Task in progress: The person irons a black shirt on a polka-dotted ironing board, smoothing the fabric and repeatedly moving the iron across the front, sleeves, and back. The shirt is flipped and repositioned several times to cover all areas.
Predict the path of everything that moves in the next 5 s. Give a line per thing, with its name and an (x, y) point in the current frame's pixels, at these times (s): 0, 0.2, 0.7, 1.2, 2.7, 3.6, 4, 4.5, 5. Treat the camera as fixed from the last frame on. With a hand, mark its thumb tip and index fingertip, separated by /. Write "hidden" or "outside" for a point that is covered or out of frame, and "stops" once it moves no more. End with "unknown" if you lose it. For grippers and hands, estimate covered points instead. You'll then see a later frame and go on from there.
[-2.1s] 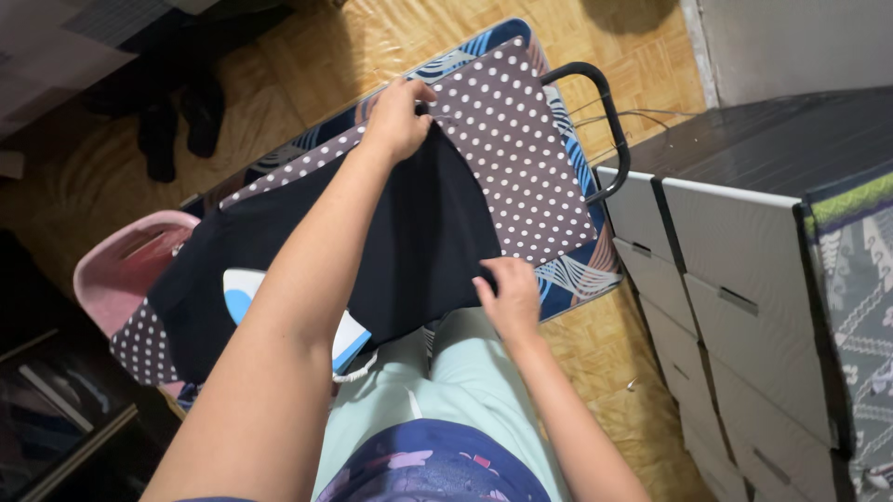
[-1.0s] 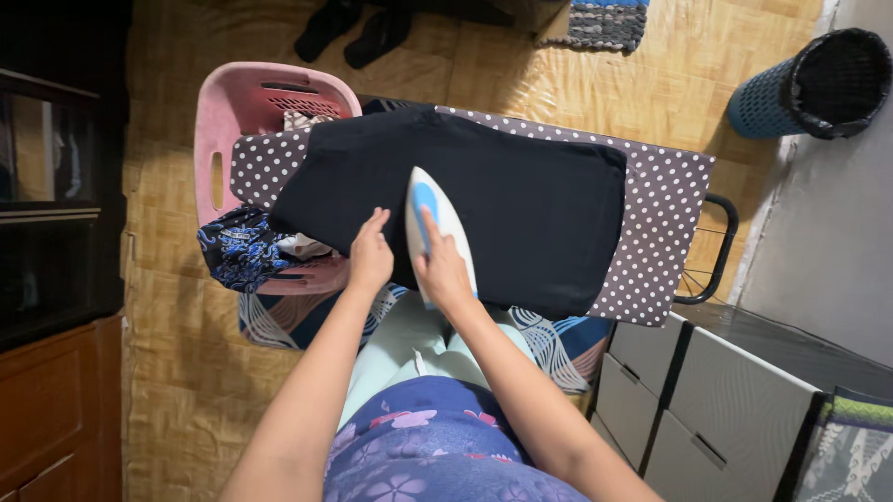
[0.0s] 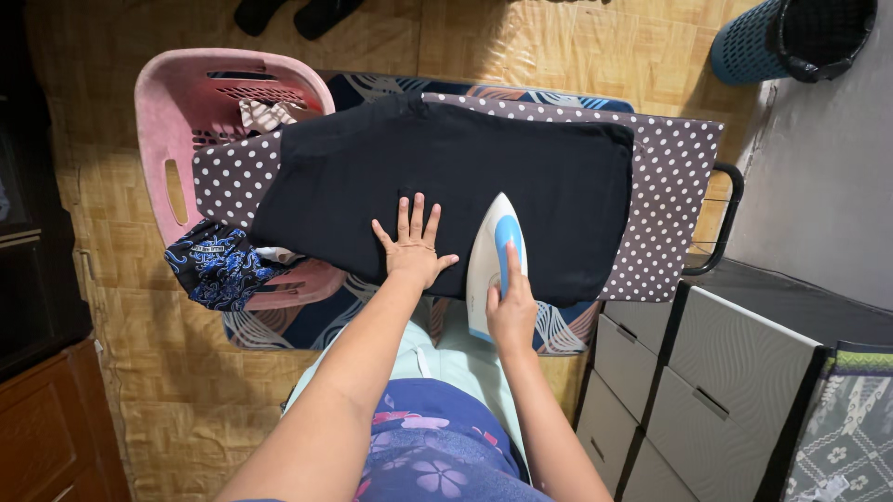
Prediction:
black shirt: (449, 195) (449, 195) (449, 195) (449, 195) (464, 206) (446, 204) (440, 194) (454, 192) (417, 185)
white and blue iron: (498, 262) (503, 229) (513, 257) (560, 207) (667, 241) stops
left hand: (456, 258)/(436, 203) (456, 258)/(435, 203) (457, 255)/(434, 201) (506, 200)/(515, 165) (397, 194)/(381, 168) (314, 174)/(318, 174) (278, 95)/(289, 93) (300, 107)/(280, 77) (396, 248)/(402, 224)
right hand: (497, 283)/(515, 239) (505, 247)/(524, 201) (510, 282)/(527, 236) (548, 235)/(572, 186) (613, 238)/(660, 207) (586, 223)/(596, 224) (644, 133)/(647, 130) (611, 158)/(635, 144) (537, 265)/(549, 255)

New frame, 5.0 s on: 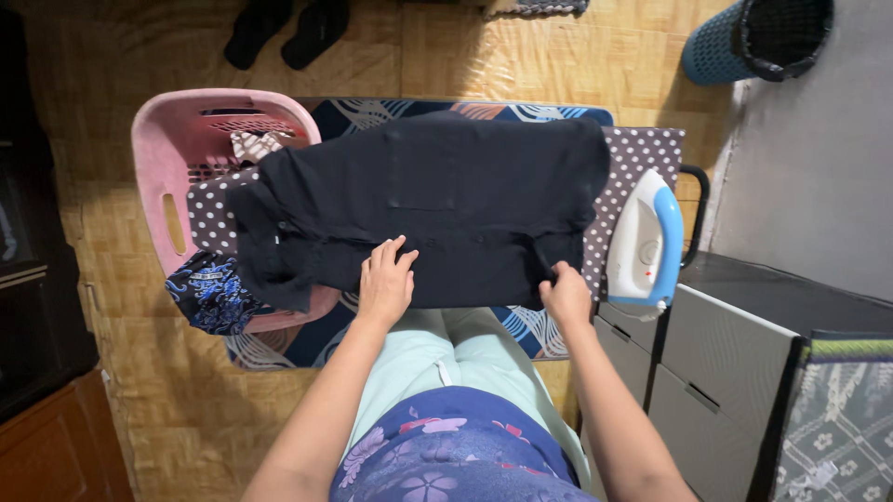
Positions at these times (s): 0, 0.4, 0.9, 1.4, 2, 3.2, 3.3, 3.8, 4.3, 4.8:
black shirt: (426, 212) (421, 209) (405, 205) (396, 209) (425, 208) (435, 192) (437, 181) (433, 179) (464, 205) (437, 249)
white and blue iron: (647, 244) (647, 244) (647, 244) (630, 235) (635, 232) (452, 221) (443, 220) (361, 226) (285, 232) (297, 243)
left hand: (410, 274)/(414, 251) (411, 280)/(411, 254) (418, 281)/(417, 260) (422, 279)/(419, 256) (400, 268)/(391, 248) (306, 199)/(293, 193) (297, 205)/(284, 204) (291, 224)/(295, 208) (296, 218)/(291, 214) (290, 218)/(284, 215)
right hand: (545, 281)/(556, 271) (580, 227)/(593, 217) (574, 221)/(580, 214) (609, 228)/(630, 213) (648, 241)/(663, 230) (493, 226)/(501, 214) (484, 225)/(493, 215) (400, 231)/(428, 211) (332, 232)/(364, 211) (352, 242)/(379, 217)

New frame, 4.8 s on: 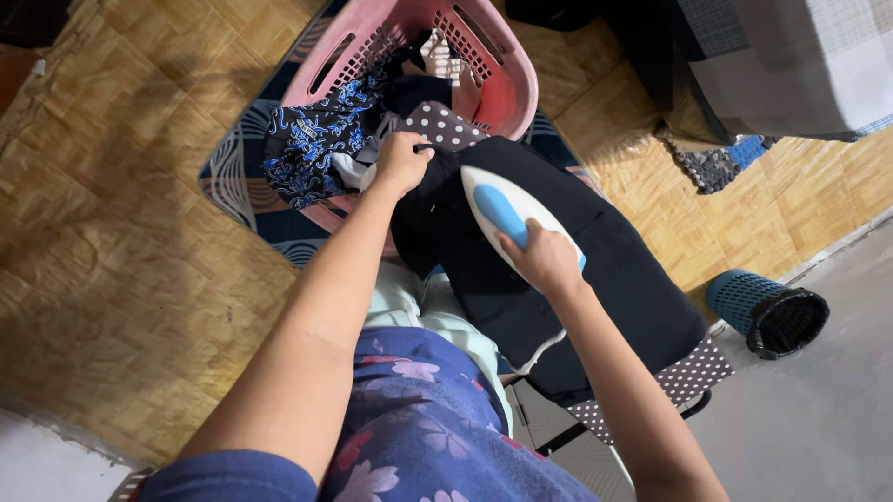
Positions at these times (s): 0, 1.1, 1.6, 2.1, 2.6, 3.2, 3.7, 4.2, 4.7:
black shirt: (523, 286) (515, 283) (572, 266) (517, 279) (530, 257) (554, 277) (558, 243) (558, 277) (566, 255)
white and blue iron: (518, 223) (520, 230) (491, 181) (541, 255) (584, 297) (587, 263) (624, 303) (589, 251) (616, 281)
left hand: (432, 152)/(426, 143) (433, 155)/(428, 147) (432, 155)/(428, 146) (434, 147)/(427, 137) (439, 137)/(434, 121) (485, 218)/(491, 207) (482, 211)/(488, 197) (468, 206)/(475, 197) (459, 196)/(462, 193)
right hand: (499, 236)/(528, 234) (500, 243)/(532, 245) (477, 188)/(512, 193) (523, 267)/(557, 270) (574, 307)/(601, 310) (577, 272)/(604, 271) (627, 317)/(643, 316) (587, 265)/(606, 256) (621, 296)/(639, 290)

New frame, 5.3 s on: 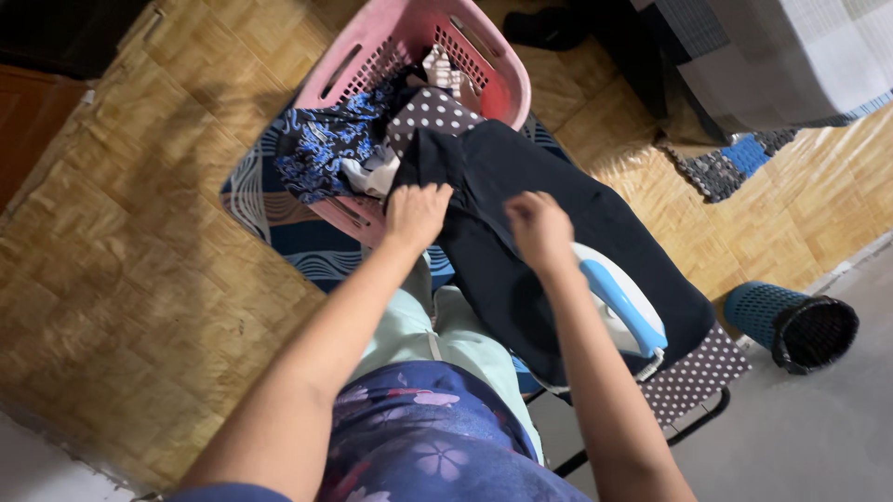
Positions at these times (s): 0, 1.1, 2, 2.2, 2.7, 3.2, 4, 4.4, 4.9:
black shirt: (523, 265) (540, 245) (540, 238) stops
left hand: (440, 199)/(442, 196) (433, 203)/(434, 223) (445, 205)/(444, 210) (448, 203)/(444, 204) (446, 205)/(444, 208) (448, 205)/(448, 207) stops
right hand: (514, 215)/(512, 208) (453, 201)/(458, 194) (452, 202)/(454, 198) (456, 201)/(457, 199) (454, 203)/(455, 199) (453, 198)/(454, 194) (452, 199)/(453, 192) (454, 203)/(452, 191) (457, 190)/(461, 189)

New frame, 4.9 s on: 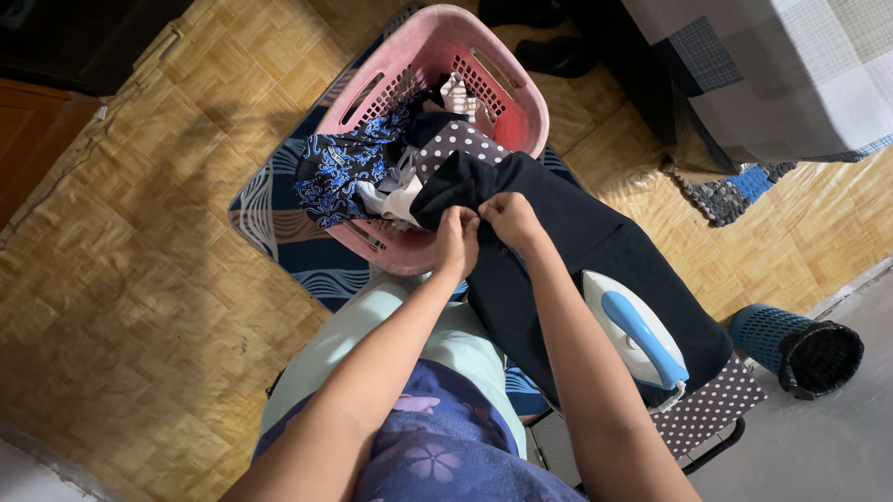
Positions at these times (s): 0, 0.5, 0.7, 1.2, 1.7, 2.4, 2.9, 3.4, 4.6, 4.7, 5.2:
black shirt: (569, 259) (563, 257) (555, 259) (537, 256) (522, 261) (534, 252) (510, 289) (517, 266) (484, 217) (485, 202) (468, 191)
white and blue iron: (635, 332) (635, 332) (635, 332) (617, 306) (583, 267) (626, 320) (576, 277) (610, 323) (505, 318) (498, 339) (498, 339)
left hand: (476, 221)/(472, 220) (415, 214)/(394, 200) (414, 204)/(405, 198) (446, 206)/(437, 183) (488, 253)/(502, 235) (503, 244)/(509, 241) (496, 236)/(495, 240) (497, 245)/(496, 238) (511, 274)/(526, 271) (528, 305)/(547, 304) (609, 358)/(622, 365)
right hand: (482, 210)/(484, 209) (490, 226)/(497, 223) (483, 248)/(486, 236) (614, 308)/(639, 298) (575, 275)/(594, 265) (630, 338)/(645, 329) (574, 292)/(588, 281) (614, 338)/(630, 332) (535, 349)/(558, 347) (584, 360)/(589, 370) (570, 383)/(573, 381)

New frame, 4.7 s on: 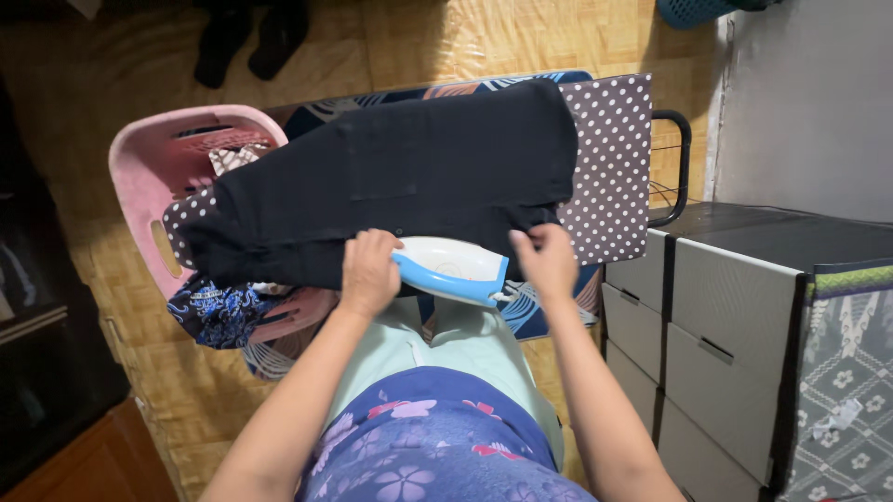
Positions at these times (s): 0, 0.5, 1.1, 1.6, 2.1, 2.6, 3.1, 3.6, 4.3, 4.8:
white and blue iron: (449, 271) (449, 271) (449, 271) (449, 271) (449, 271) (438, 276) (449, 268) (527, 264) (523, 230) (527, 197)
left hand: (391, 264)/(399, 249) (507, 226)/(522, 220) (581, 183)/(587, 182) (593, 185)/(594, 183) (539, 203)/(543, 202) (453, 174)/(462, 167) (366, 214)/(371, 207) (451, 274)/(463, 227) (453, 273)/(473, 230) (451, 273)/(472, 230)
right hand: (507, 241)/(527, 241) (559, 250)/(564, 246) (582, 223)/(583, 223) (587, 204)/(589, 213) (557, 219)/(562, 212) (493, 264)/(500, 238) (441, 292)/(456, 273) (530, 269)/(547, 271) (524, 227)/(547, 230) (532, 185)/(557, 193)

